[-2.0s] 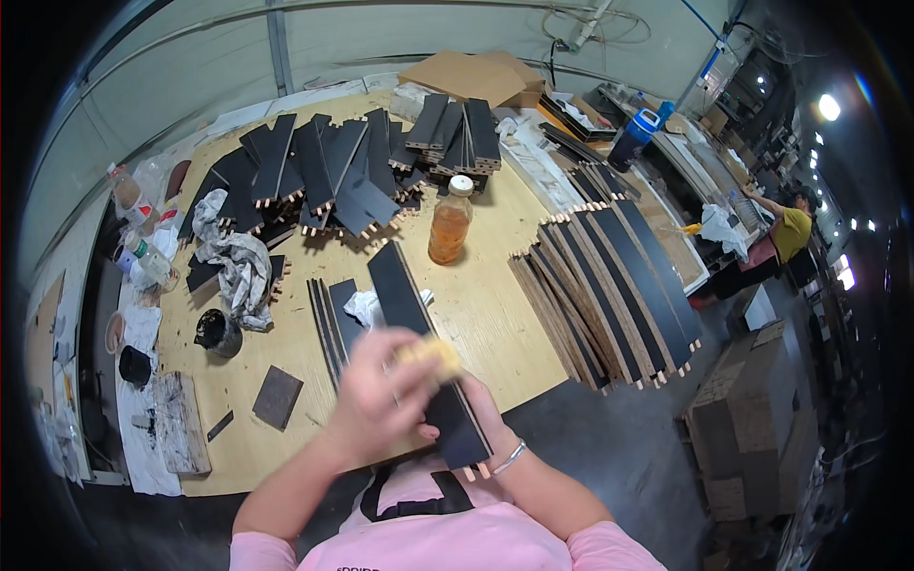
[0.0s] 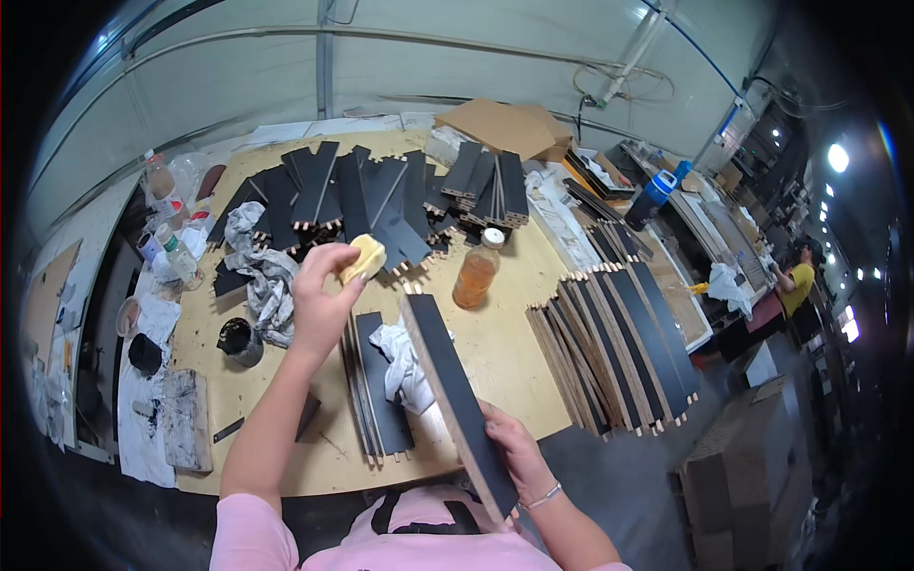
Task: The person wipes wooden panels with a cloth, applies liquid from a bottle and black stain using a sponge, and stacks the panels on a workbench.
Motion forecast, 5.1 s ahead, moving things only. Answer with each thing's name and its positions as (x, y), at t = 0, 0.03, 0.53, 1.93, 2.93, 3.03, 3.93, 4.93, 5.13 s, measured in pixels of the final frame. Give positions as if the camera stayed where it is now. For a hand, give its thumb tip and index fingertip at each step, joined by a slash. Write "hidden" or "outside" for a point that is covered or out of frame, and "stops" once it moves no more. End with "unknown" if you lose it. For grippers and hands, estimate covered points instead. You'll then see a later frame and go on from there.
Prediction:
black wooden panel with dowels: (460, 404) (468, 402) (463, 394) (472, 393) (445, 412) (436, 410) (499, 390) (459, 421) (493, 413)
yellow sponge with black-stained face: (363, 258) (370, 268) (454, 362) (448, 392) (181, 392) (166, 411) (171, 429) stops
crumpled white cloth: (404, 364) (404, 364) (404, 364) (404, 364) (404, 364) (404, 364) (448, 351) (380, 299) (415, 357)
left hand: (360, 284)/(354, 257) (369, 298)/(363, 270) (454, 399)/(456, 377) (438, 419)/(443, 399) (170, 390)/(182, 393) (154, 407)/(166, 414) (425, 355)/(438, 332) (385, 290)/(388, 275) (396, 321)/(405, 317)
right hand: (485, 421)/(457, 409) (486, 416)/(461, 402) (477, 408)/(445, 411) (479, 388)/(462, 377) (449, 429)/(437, 413) (440, 421)/(427, 409) (520, 391)/(498, 381) (499, 415)/(458, 437) (536, 411)/(483, 429)

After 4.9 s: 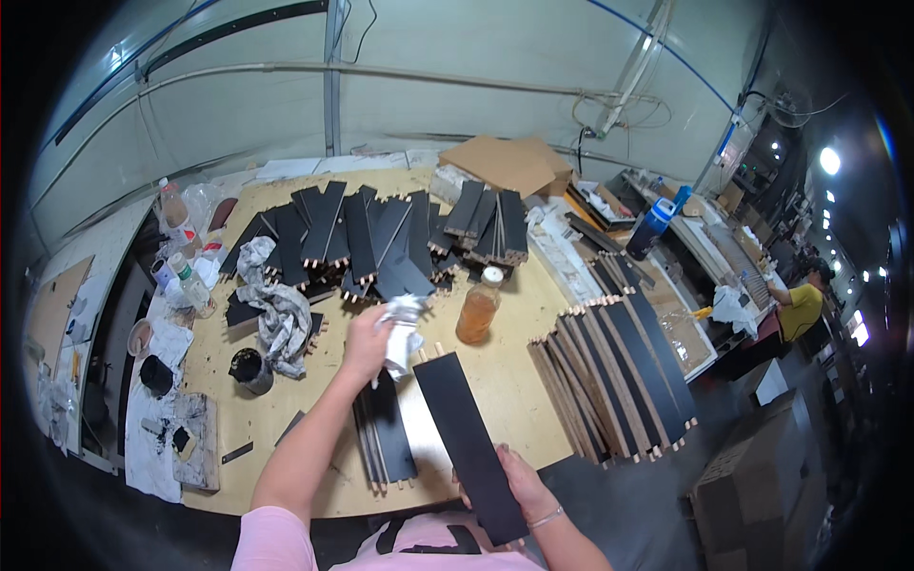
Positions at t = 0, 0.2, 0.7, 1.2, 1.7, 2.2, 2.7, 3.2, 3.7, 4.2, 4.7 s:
black wooden panel with dowels: (470, 448) (502, 441) (496, 438) (517, 391) (574, 389) (648, 360) (631, 359) (648, 376) stops
black wooden panel with dowels: (391, 425) (391, 425) (391, 425) (391, 425) (391, 425) (391, 425) (391, 425) (391, 425) (391, 425) (391, 425) (406, 411)
crumpled white cloth: (401, 333) (420, 381) (460, 439) (496, 442) (456, 449) (444, 464) (463, 469) (498, 477) (635, 483) (571, 473) (297, 445)
left hand: (405, 325)/(409, 311) (415, 354)/(423, 351) (474, 427)/(468, 411) (508, 443)/(499, 416) (464, 445)/(459, 419) (455, 461)/(453, 440) (474, 473)/(472, 448) (513, 482)/(511, 456) (655, 487)/(640, 457) (582, 474)/(587, 446) (298, 440)/(283, 420)
right hand: (506, 442)/(468, 461) (541, 439)/(491, 454) (492, 470)/(508, 423) (534, 416)/(515, 426) (579, 426)/(579, 405) (661, 417)/(678, 383) (639, 415)/(657, 389) (685, 384)/(696, 373) (683, 382)/(686, 380) (698, 362)/(707, 347) (409, 455)/(427, 423)

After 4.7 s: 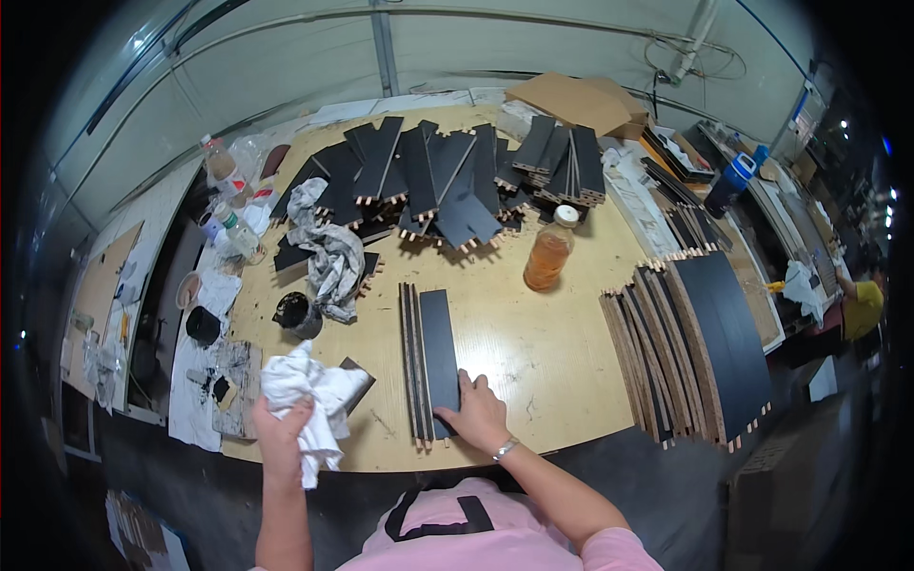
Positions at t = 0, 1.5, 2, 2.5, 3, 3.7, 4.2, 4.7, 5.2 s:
black wooden panel with dowels: (440, 364) (577, 350) (555, 325) (526, 396) (570, 369) (567, 347) (576, 340) (482, 331) (413, 320)
yellow sponge with black-stained face: (223, 391) (223, 391) (223, 391) (223, 391) (223, 391) (223, 391) (223, 391) (241, 382) (263, 371)
crumpled white cloth: (313, 403) (570, 436) (570, 408) (482, 372) (490, 311) (549, 422) (476, 343) (427, 329) (427, 329)
left hand: (307, 400)/(294, 377) (548, 448)/(563, 441) (548, 411)/(561, 391) (494, 349)/(494, 339) (497, 290)/(502, 281) (512, 438)/(539, 419) (470, 391)/(472, 367) (230, 378)/(224, 367) (265, 389)/(247, 361)
right hand: (441, 413)/(465, 377) (607, 384)/(569, 384) (588, 380)/(556, 382) (552, 438)/(527, 436) (575, 406)/(542, 405) (591, 367)/(547, 373) (597, 357)/(548, 368) (509, 349)/(462, 368) (424, 332)/(392, 342)

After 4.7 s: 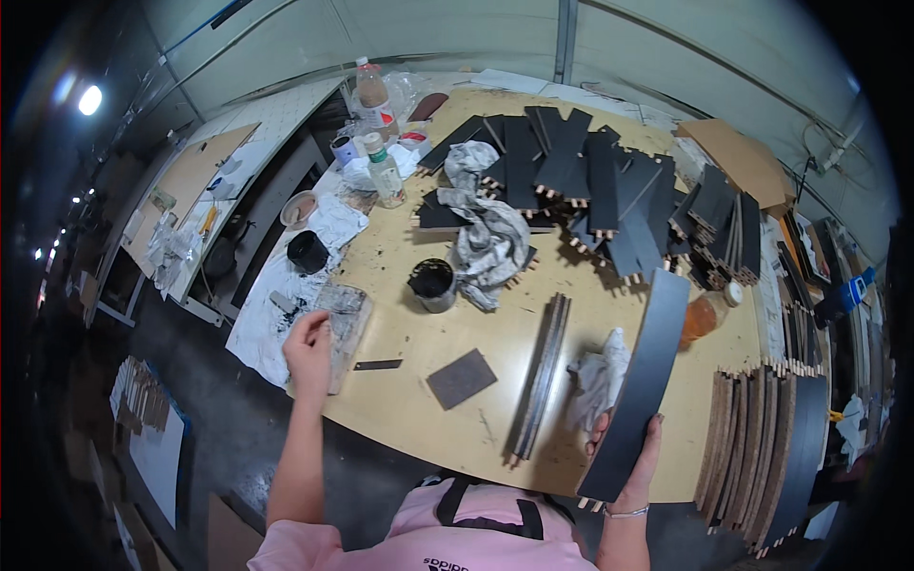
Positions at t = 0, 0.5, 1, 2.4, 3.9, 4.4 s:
black wooden panel with dowels: (643, 388) (580, 351) (666, 357) (629, 372) (578, 416) (551, 429)
yellow sponge with black-stained face: (348, 339) (373, 334) (554, 394) (611, 427) (331, 311) (368, 320)
left hand: (331, 331)/(328, 317) (375, 360)/(363, 322) (544, 428)/(536, 391) (583, 434)/(600, 416) (322, 310)/(333, 311) (357, 302)/(355, 291)
right hand: (660, 415)/(611, 418) (592, 371)/(550, 366) (665, 376)/(627, 371) (652, 390)/(607, 385) (598, 461)/(576, 462) (580, 475)/(561, 472)

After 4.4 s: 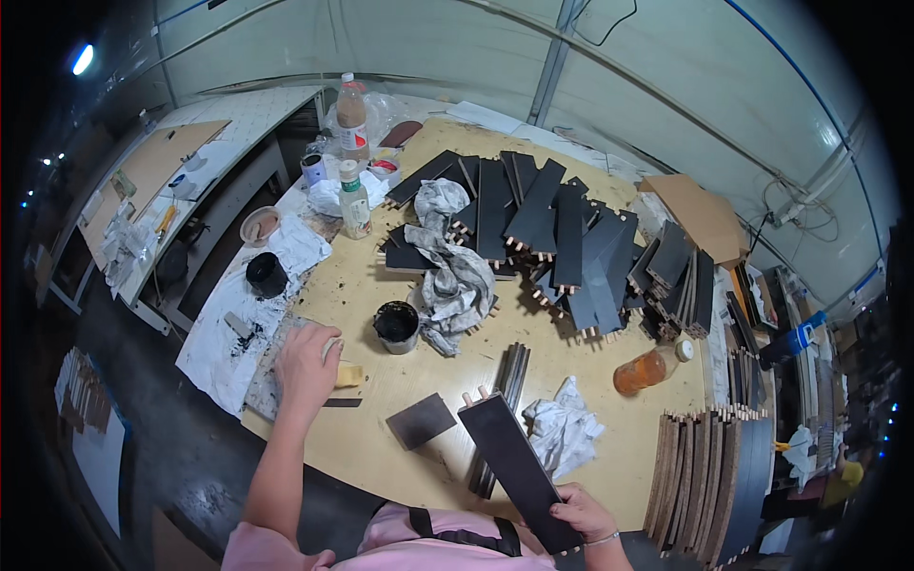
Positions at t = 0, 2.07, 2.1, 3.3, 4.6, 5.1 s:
black wooden panel with dowels: (517, 474) (521, 469) (521, 469) (532, 484) (556, 432) (545, 454)
left hand: (329, 348)/(327, 336) (499, 445)/(502, 418) (499, 445)/(502, 418) (493, 430)/(497, 409) (513, 488)/(504, 487) (509, 387)/(515, 371)
right hand: (547, 513)/(527, 510) (543, 523)/(541, 512) (543, 523)/(541, 512) (544, 523)/(537, 514) (566, 433)/(558, 417) (550, 464)/(547, 443)

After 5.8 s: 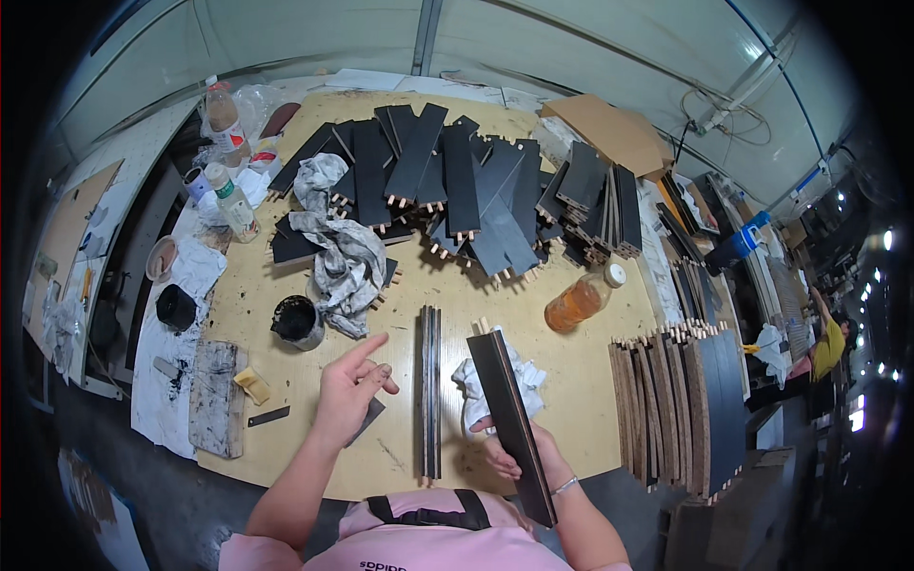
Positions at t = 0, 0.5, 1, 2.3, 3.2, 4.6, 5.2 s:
black wooden panel with dowels: (511, 425) (487, 450) (480, 441) (475, 370) (493, 376) (496, 377) (500, 381)
left hand: (389, 373)/(389, 348) (433, 390)/(435, 349) (414, 371)/(413, 359) (432, 471)/(424, 446) (442, 465)/(444, 444) (289, 321)/(293, 312) (299, 319)/(291, 321)
right hand: (508, 420)/(475, 431) (479, 442)/(441, 467) (478, 435)/(436, 451) (488, 391)/(469, 389) (494, 392)/(488, 374) (501, 404)/(489, 383) (502, 410)/(490, 387)

